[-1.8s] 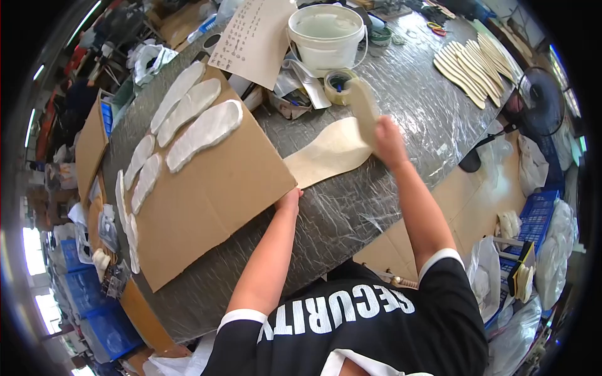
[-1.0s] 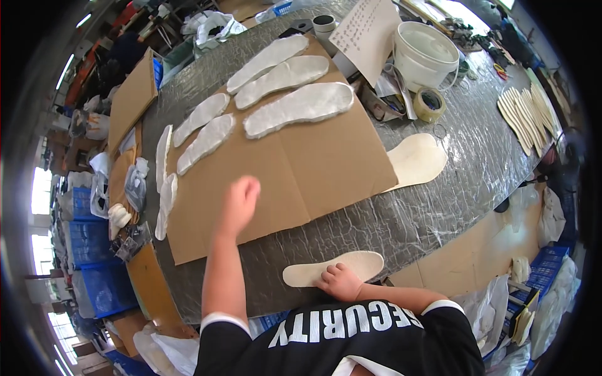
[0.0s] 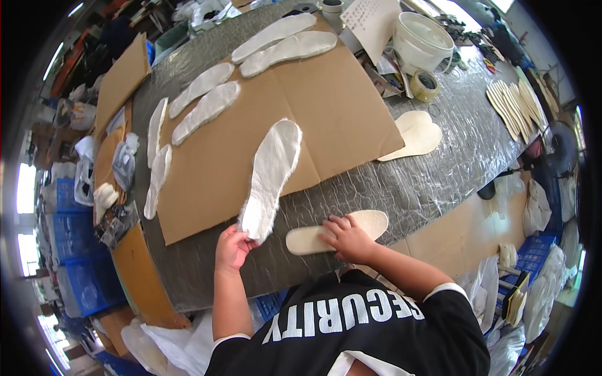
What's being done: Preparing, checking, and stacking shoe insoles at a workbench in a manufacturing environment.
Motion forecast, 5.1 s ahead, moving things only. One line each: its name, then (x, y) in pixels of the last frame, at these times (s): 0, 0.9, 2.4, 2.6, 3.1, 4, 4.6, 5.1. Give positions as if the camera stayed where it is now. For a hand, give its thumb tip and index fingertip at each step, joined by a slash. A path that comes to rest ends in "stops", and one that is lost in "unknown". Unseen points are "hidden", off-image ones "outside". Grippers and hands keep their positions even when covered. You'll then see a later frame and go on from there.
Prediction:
cream foam insole: (339, 233) (341, 289) (264, 251) (266, 251) (265, 249) (262, 247) (265, 252) (269, 252)
white fleece insole liner: (271, 179) (267, 251) (295, 235) (294, 227) (294, 232) (290, 243) (300, 237) (298, 227)
left hand: (242, 233)/(247, 223) (303, 303)/(298, 287) (264, 278)/(250, 259) (264, 278)/(253, 258) (263, 276)/(252, 256) (266, 276)/(253, 259) (261, 277)/(254, 257) (261, 277)/(258, 256)
right hand: (335, 256)/(321, 234) (316, 291)/(306, 279) (309, 235)/(296, 228) (308, 236)/(295, 228) (306, 238)/(291, 228) (309, 245)/(304, 248) (316, 255)/(303, 236) (316, 255)/(303, 235)

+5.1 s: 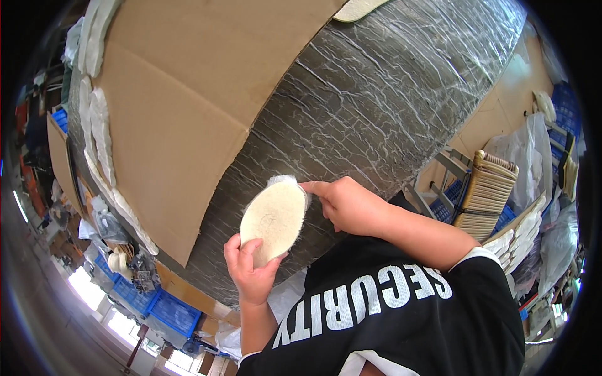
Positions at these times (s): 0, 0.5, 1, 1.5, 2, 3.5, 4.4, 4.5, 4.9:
cream foam insole: (272, 225) (272, 224) (269, 222) (270, 222) (277, 221) (289, 216) (285, 222) stops
white fleece insole liner: (287, 180) (284, 179) (285, 179) (285, 179) (285, 178) (269, 201) (270, 210) stops
left hand: (281, 256)/(259, 243) (280, 255)/(259, 242) (277, 252)/(257, 238) (283, 251)/(258, 238) (286, 250)/(262, 236) (268, 226)/(260, 225) (265, 238)/(259, 238) stops

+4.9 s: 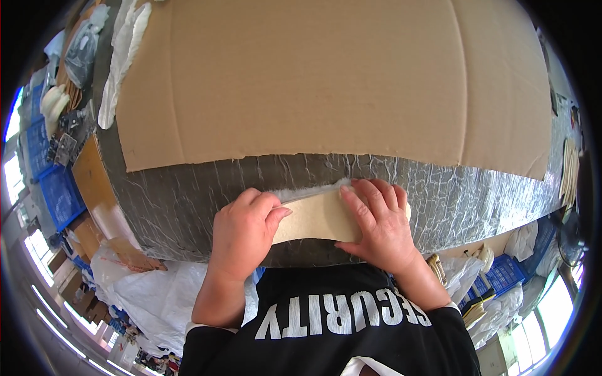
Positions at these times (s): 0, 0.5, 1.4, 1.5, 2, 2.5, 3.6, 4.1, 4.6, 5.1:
cream foam insole: (322, 215) (325, 217) (339, 222) (344, 225) (350, 238) (347, 229) (348, 228) (346, 226) (345, 225) (345, 236)
white fleece insole liner: (310, 192) (313, 193) (313, 202) (315, 203) (327, 205) (316, 201) (318, 204) (318, 202) (323, 197) (324, 211)
left hand: (285, 212)/(272, 208) (295, 211)/(286, 206) (290, 210)/(294, 206) (288, 206)/(292, 208) (299, 204)/(300, 209) (294, 212)/(301, 212) (303, 213)/(309, 219) (307, 216)/(306, 227) (302, 210)/(303, 221) (307, 221)/(300, 230)
right hand: (345, 246)/(343, 191) (334, 251)/(330, 192) (331, 233)/(311, 203) (333, 235)/(313, 205) (334, 248)/(328, 233) (334, 248)/(315, 214) (341, 242)/(322, 209) (339, 236)/(320, 206) (335, 230)/(324, 211) (325, 237)/(332, 227)

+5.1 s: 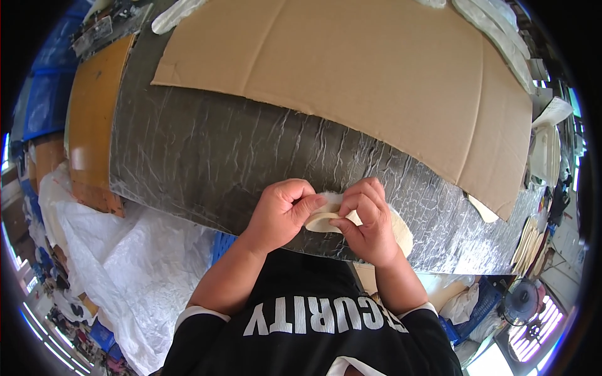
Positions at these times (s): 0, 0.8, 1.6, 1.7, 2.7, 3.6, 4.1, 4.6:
cream foam insole: (353, 223) (350, 231) (349, 231) (348, 231) (347, 241) (342, 243) (366, 247) (372, 283)
white fleece insole liner: (331, 201) (332, 202) (327, 222) (327, 221) (319, 207) (320, 214) (357, 255) (365, 290)
left hand: (326, 199)/(310, 209) (330, 208)/(315, 215) (305, 237)/(295, 223) (304, 234)/(296, 219) (317, 221)/(310, 214) (302, 217)/(299, 214) (322, 238)/(329, 212) (354, 280)/(362, 275)
right hand: (330, 223)/(343, 212) (332, 219)/(346, 213) (327, 241)/(335, 215) (326, 242)/(334, 216) (322, 209)/(326, 212) (319, 228)/(323, 215) (353, 213)/(332, 216) (344, 236)/(323, 241)

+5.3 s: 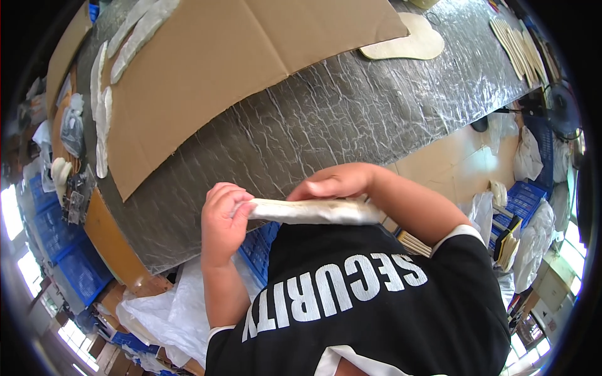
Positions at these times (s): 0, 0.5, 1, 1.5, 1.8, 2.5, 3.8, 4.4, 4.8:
cream foam insole: (310, 204) (291, 199) (294, 203) (299, 204) (299, 188) (306, 203) (306, 214) (305, 214) (307, 207)
white fleece insole liner: (310, 214) (288, 210) (296, 212) (306, 215) (303, 203) (309, 219) (309, 231) (307, 230) (309, 222)
left hand: (252, 206)/(246, 201) (240, 207)/(235, 204) (289, 216)/(288, 200) (296, 216)/(299, 207) (296, 204)/(298, 200) (297, 217)/(305, 211) (302, 225)/(304, 220) (301, 221)/(300, 219) (299, 216)/(300, 213)
right hand: (302, 196)/(288, 210) (313, 206)/(313, 195) (314, 210)/(317, 200) (319, 215)/(326, 201) (313, 206)/(314, 193) (308, 201)/(306, 207) (310, 216)/(311, 216) (332, 249)/(326, 226) (338, 209)/(330, 223)

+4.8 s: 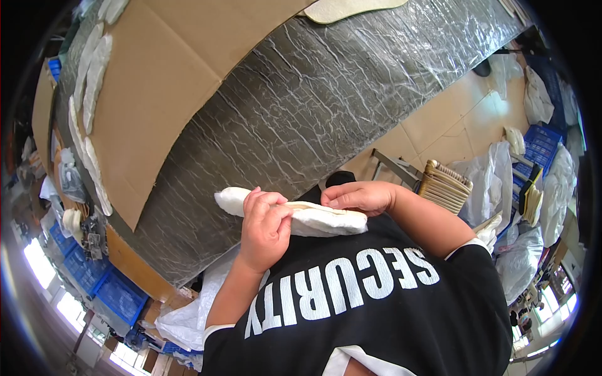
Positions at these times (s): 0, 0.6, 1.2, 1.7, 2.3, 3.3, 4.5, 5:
cream foam insole: (293, 204) (296, 207) (294, 204) (292, 213) (290, 220) (295, 216) stops
left hand: (287, 215)/(286, 213) (298, 225)/(298, 221) (294, 218)/(289, 216) (294, 222)/(287, 222) (294, 228)/(287, 230) (305, 228)/(300, 224) (297, 232)/(285, 224) (297, 230)/(294, 223)
right hand: (327, 200)/(323, 215) (311, 207)/(312, 216) (317, 211)/(310, 210) (326, 230)/(319, 215) (329, 243)/(320, 218) (322, 229)/(313, 211) (331, 223)/(322, 214) (330, 225)/(324, 216)

